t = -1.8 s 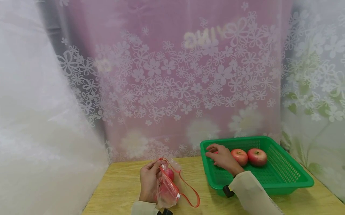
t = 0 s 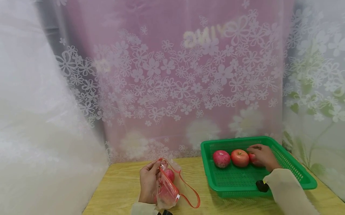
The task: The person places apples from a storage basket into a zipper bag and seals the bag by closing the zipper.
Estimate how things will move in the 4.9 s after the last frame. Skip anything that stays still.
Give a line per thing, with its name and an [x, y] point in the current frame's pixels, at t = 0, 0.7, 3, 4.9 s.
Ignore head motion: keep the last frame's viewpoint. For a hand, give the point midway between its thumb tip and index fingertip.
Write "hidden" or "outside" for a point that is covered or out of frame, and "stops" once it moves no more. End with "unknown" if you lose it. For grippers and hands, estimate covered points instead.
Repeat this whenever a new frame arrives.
right hand: [251, 147] [260, 145] [258, 165] [263, 162]

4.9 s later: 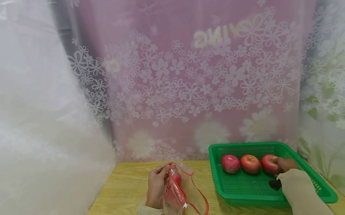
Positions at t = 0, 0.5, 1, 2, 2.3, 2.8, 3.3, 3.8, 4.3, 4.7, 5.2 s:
large red apple: [271, 164] [270, 160] [267, 158] [259, 155] [255, 155] [248, 160] [236, 164] [225, 169] [213, 179] [204, 186] [199, 191]
right hand: [276, 170] [278, 155] unknown

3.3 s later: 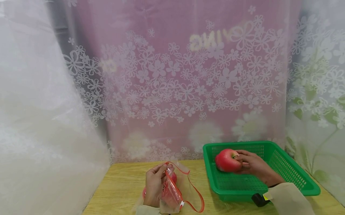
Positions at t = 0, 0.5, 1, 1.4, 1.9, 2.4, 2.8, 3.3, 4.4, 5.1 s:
large red apple: [229, 161] [219, 166] [208, 175] [200, 182] [195, 187] [193, 186] [192, 182] [191, 180] [186, 201] [186, 201]
right hand: [238, 153] [227, 159] [215, 166] [206, 172] [200, 177] [197, 176] [196, 173] [194, 171] [205, 166] [218, 160]

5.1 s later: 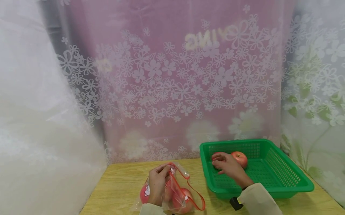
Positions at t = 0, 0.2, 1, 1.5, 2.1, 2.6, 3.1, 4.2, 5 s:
right hand: [215, 158] [219, 157] [230, 151] [238, 148] [246, 146] [250, 146] [252, 149] [249, 152] unknown

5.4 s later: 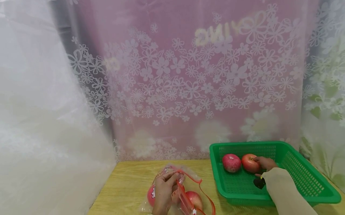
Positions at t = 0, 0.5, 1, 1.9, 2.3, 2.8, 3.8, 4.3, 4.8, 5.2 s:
orange-red apple: [251, 163] [251, 163] [251, 163] [252, 163] [252, 161] [252, 159] [251, 157] [247, 158] [242, 159] [237, 164]

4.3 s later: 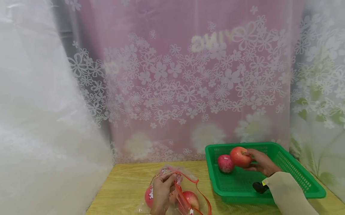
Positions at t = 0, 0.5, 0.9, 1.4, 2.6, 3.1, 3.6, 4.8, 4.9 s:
clear zipper bag with red trim: [177, 193] [177, 192] [177, 193] [170, 201] [181, 188] [180, 189] [178, 193] stops
orange-red apple: [240, 157] [236, 158] [231, 163] [223, 178] [206, 182] [201, 185] [197, 190] [193, 188] [192, 188]
left hand: [180, 171] [180, 170] [180, 171] [176, 177] [185, 167] stops
right hand: [247, 151] [242, 152] [237, 156] [230, 168] [210, 172] [205, 175] [203, 179] [198, 179] [198, 179]

